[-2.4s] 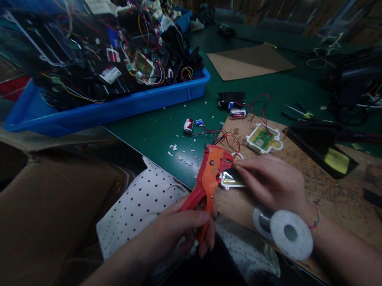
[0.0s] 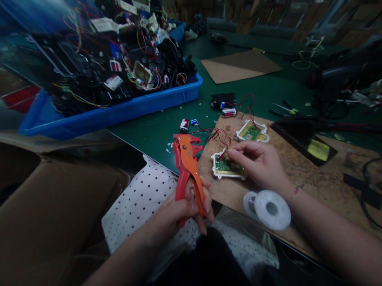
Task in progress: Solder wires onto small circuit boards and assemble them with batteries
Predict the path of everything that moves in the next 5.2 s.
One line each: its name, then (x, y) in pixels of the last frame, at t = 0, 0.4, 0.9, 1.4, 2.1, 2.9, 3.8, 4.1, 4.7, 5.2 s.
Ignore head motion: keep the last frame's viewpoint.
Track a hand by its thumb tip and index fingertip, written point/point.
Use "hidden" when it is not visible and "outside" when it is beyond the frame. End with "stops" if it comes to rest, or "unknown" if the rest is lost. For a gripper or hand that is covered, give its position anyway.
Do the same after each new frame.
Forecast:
orange and red wire stripper: (187, 168) (181, 171) (126, 126) stops
small blue and white capacitor: (195, 122) (195, 122) (195, 122) (195, 122) (203, 119) (200, 144) (196, 149) (196, 149) (196, 154) (193, 153)
left hand: (198, 211)/(209, 185) (193, 211)/(206, 178) (140, 142)/(125, 137) (185, 120)/(182, 110) (199, 127)/(200, 120) (201, 145)/(198, 144) (199, 150)/(193, 152) (198, 150)/(194, 152) (191, 154)/(189, 155) (195, 153)/(188, 156)
right hand: (228, 154)/(227, 155) (232, 151)/(229, 152) (239, 179)/(234, 141) (264, 149)/(261, 124) (221, 134)/(218, 105) (215, 149)/(202, 141) (211, 159)/(194, 152) (210, 158)/(192, 153) (208, 162)/(187, 157) (208, 161)/(184, 156)

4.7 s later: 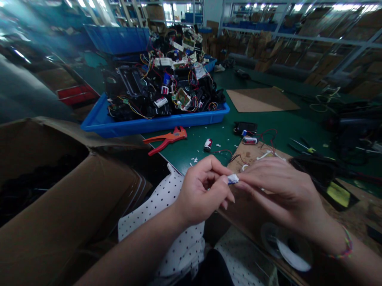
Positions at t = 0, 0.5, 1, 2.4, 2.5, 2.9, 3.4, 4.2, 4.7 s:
small blue and white capacitor: (233, 179) (231, 178) (234, 177) (234, 176) (235, 176) (235, 179) (235, 180) (236, 183) (237, 186)
left hand: (229, 178)/(227, 178) (235, 179)/(228, 180) (233, 178)/(228, 179) (228, 174)/(230, 172) (231, 173)/(230, 171) (237, 180)/(230, 181) (232, 180)/(230, 181) (233, 181)/(231, 183) (237, 185)/(230, 186)
right hand: (243, 188)/(230, 181) (243, 187)/(229, 181) (246, 185)/(234, 180) (248, 180)/(238, 177) (248, 180)/(238, 176) (250, 184)/(239, 179) (249, 184)/(240, 179) (254, 186)/(242, 182) (257, 191)/(242, 185)

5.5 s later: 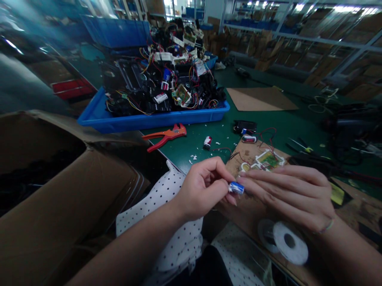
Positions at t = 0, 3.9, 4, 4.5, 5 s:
small blue and white capacitor: (236, 188) (241, 170) (245, 166) (237, 171) (238, 171)
left hand: (231, 183)/(230, 182) (240, 177)/(234, 179) (236, 173)/(234, 175) (233, 173)/(233, 183) (230, 172)/(235, 182)
right hand: (261, 194)/(244, 188) (257, 181)/(251, 180) (256, 175)/(246, 175) (252, 177)/(241, 175) (249, 179)/(240, 177)

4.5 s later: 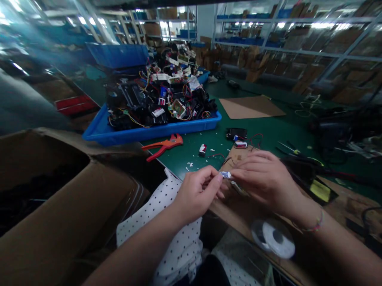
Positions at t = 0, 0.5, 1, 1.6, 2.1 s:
small blue and white capacitor: (226, 175) (225, 174) (222, 179) (234, 145) hidden
left hand: (222, 177)/(223, 186) (218, 176)/(224, 184) (217, 180)/(219, 188) (186, 154)/(184, 170) (183, 151)/(184, 161)
right hand: (238, 179)/(229, 178) (235, 181)/(226, 179) (233, 187)/(226, 185) (236, 150)/(240, 152) (197, 159)/(204, 147)

